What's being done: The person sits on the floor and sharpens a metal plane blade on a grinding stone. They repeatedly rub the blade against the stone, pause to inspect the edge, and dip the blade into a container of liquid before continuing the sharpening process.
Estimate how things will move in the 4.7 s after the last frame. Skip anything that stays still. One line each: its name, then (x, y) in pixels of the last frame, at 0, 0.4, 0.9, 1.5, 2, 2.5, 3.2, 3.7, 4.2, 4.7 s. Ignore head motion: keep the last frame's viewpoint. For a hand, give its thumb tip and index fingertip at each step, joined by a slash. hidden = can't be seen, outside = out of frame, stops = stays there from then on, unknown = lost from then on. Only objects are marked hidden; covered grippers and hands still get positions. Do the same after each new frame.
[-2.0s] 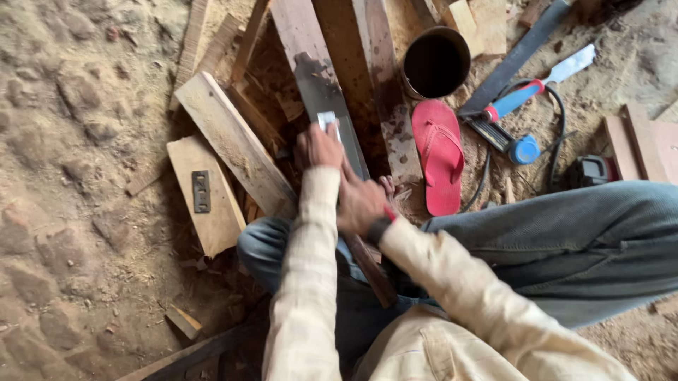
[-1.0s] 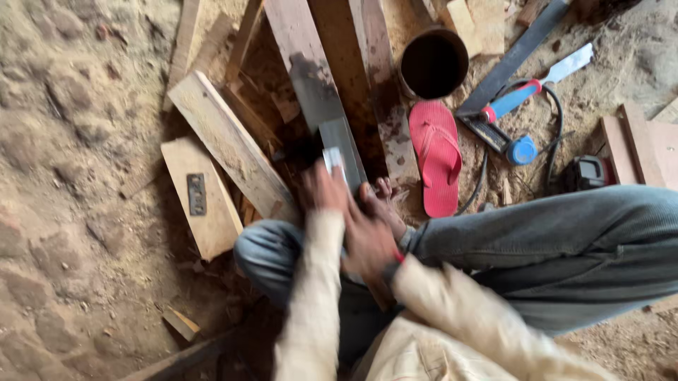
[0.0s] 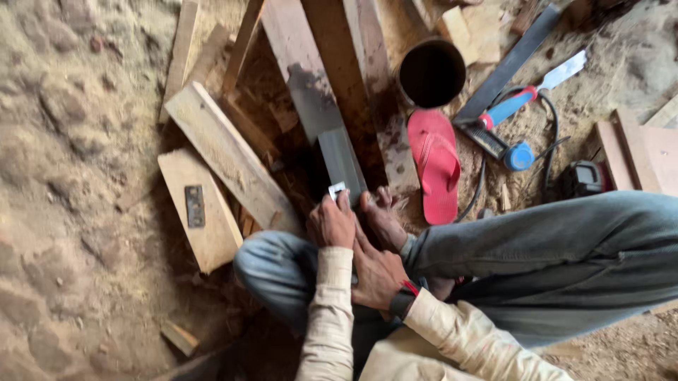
slotted metal plane blade: (339, 196) (341, 180) (301, 120) (317, 214) (324, 238) (328, 242) (332, 201) (344, 227) (326, 201) (340, 178)
left hand: (344, 180)/(337, 188) (344, 165)/(335, 169) (299, 100)/(295, 117) (308, 206)/(306, 220) (310, 225)/(316, 236) (317, 227)/(320, 244) (331, 220)/(330, 211) (347, 233)/(341, 234) (320, 211)/(313, 210) (341, 183)/(335, 179)
right hand: (329, 265)/(337, 204) (326, 252)/(331, 192) (332, 162)/(346, 110) (344, 228)/(341, 210) (334, 231)/(330, 202) (338, 207)/(329, 182) (347, 222)/(349, 212) (344, 194)/(366, 144) (353, 205)/(364, 151) (358, 201)/(337, 179)

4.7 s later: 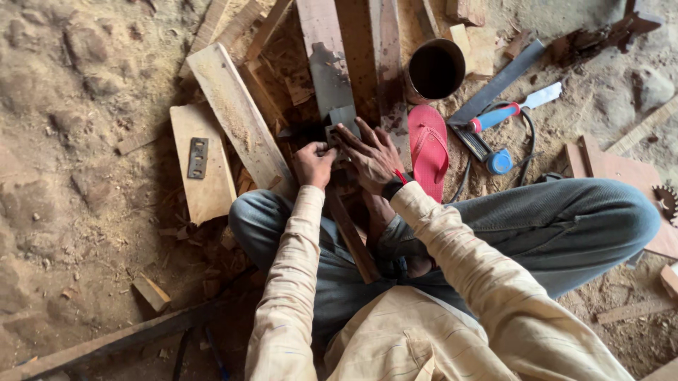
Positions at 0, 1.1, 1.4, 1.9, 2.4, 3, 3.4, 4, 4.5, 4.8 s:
slotted metal plane blade: (337, 142) (323, 133) (318, 130) (345, 145) (334, 148) (326, 141) hidden hidden hidden hidden
left hand: (335, 151)/(329, 148) (331, 164)/(327, 150) (326, 165)/(327, 146) (362, 190)/(357, 161) (351, 183)/(349, 175) (339, 176)/(337, 170) (341, 188)/(342, 176) (335, 164)/(335, 161) (335, 167)/(334, 154) (344, 180)/(342, 165)
right hand: (352, 161)/(337, 136) (334, 163)/(312, 141) (346, 159)/(331, 131) (341, 137)/(334, 127) (349, 141)/(328, 127) (348, 163)/(326, 133) (354, 167)/(336, 136) (342, 153)/(328, 128) (342, 161)/(329, 135) (346, 167)/(332, 143)

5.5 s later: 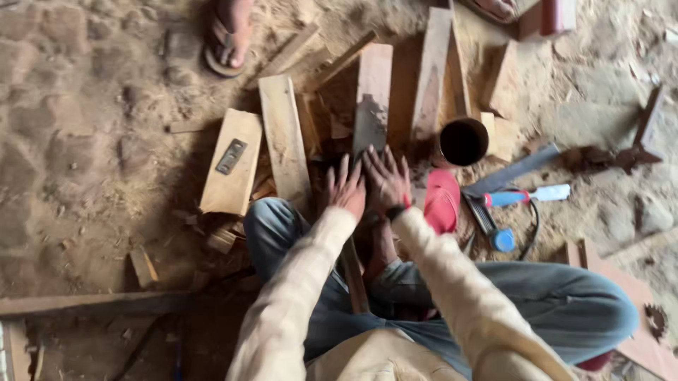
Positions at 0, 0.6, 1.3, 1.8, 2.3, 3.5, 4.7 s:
slotted metal plane blade: (358, 165) (361, 192) hidden hidden hidden (358, 187) (363, 175)
left hand: (360, 197)/(360, 188) (356, 219)/(362, 200) (362, 186)/(363, 176) (364, 188)/(366, 174) (361, 192)/(364, 180) (360, 216)/(360, 203) (362, 204)/(363, 193)
right hand: (367, 204)/(366, 176) (370, 200)/(367, 168) (369, 188)/(365, 161) (371, 187)/(366, 160) (369, 187)/(363, 160) (367, 204)/(365, 176) (371, 205)/(364, 172)

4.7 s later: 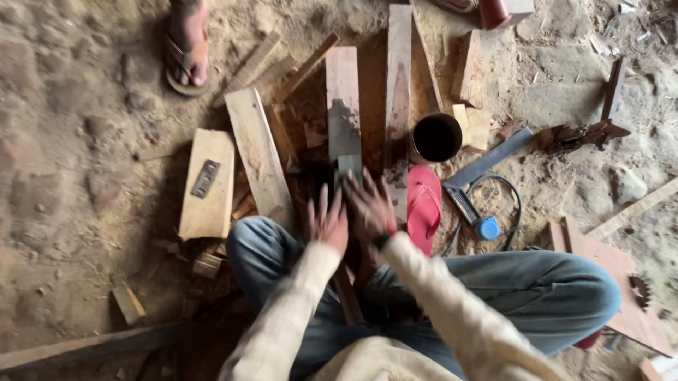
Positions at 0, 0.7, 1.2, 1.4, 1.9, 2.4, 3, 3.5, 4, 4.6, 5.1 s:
slotted metal plane blade: (342, 182) (341, 182) (341, 182) (341, 182) (341, 196) (347, 209) (343, 172) hidden hidden (349, 168) (349, 175)
left hand: (344, 211)/(344, 199) (344, 218)/(345, 206) (343, 196)/(343, 186) (341, 220)/(344, 202) (348, 222)/(347, 210) (344, 223)/(346, 209) (348, 197)/(344, 187) (347, 192)/(346, 182) (346, 185)/(345, 173) (351, 197)/(350, 183) (353, 205)/(352, 185)
right hand: (353, 212)/(342, 180) (351, 211)/(343, 184) (354, 198)/(343, 170) (356, 207)/(341, 178) (354, 215)/(343, 185) (352, 213)/(344, 179) (352, 197)/(346, 168) (351, 188)/(344, 161) (352, 182)/(345, 156) stops

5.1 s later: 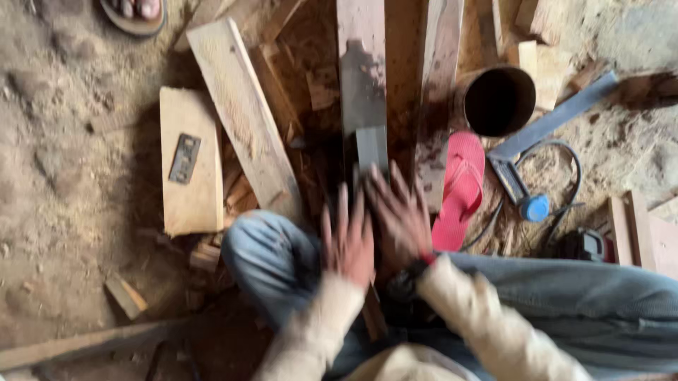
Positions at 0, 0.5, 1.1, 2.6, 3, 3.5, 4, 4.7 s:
slotted metal plane blade: (362, 185) (361, 194) (357, 166) (355, 169) (357, 164) (359, 155) (363, 160) (362, 182)
red flip-flop: (459, 192) (459, 192) (459, 192) (560, 215) hidden hidden hidden hidden
left hand: (366, 224)/(366, 195) (362, 212)/(362, 183) (359, 213)/(355, 195) (356, 198)/(359, 168) (359, 195)/(362, 165) (358, 193)/(363, 163) (357, 226)/(362, 214) (356, 220)/(357, 207)
right hand: (371, 199)/(362, 164) (370, 199)/(358, 164) (367, 204)/(359, 173) (598, 235)/(578, 206) (528, 215)/(505, 192) (578, 203)/(559, 184) (386, 229)/(373, 192) (362, 229)/(362, 185)

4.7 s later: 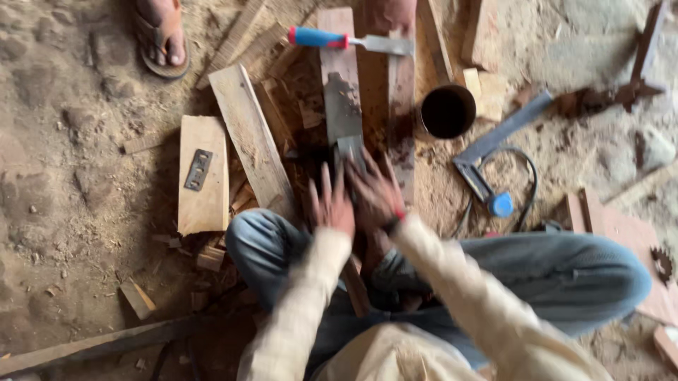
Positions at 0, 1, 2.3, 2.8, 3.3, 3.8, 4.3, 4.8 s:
slotted metal plane blade: (345, 161) (343, 139) (342, 136) (341, 137) (359, 164) (382, 170) (452, 109) hidden
left hand: (343, 197)/(343, 187) (339, 182)/(340, 176) (332, 140)/(320, 109) (340, 136)/(338, 130) (340, 168)/(334, 151) (384, 166)/(376, 162) (338, 186)/(314, 154) (337, 204)/(314, 172)
right hand: (347, 201)/(344, 159) (348, 180)/(339, 142) (340, 177)/(344, 136) (359, 149)/(371, 118) (370, 172)/(365, 152) (391, 166)/(388, 140) (470, 108)/(467, 102) (439, 108)/(440, 103)

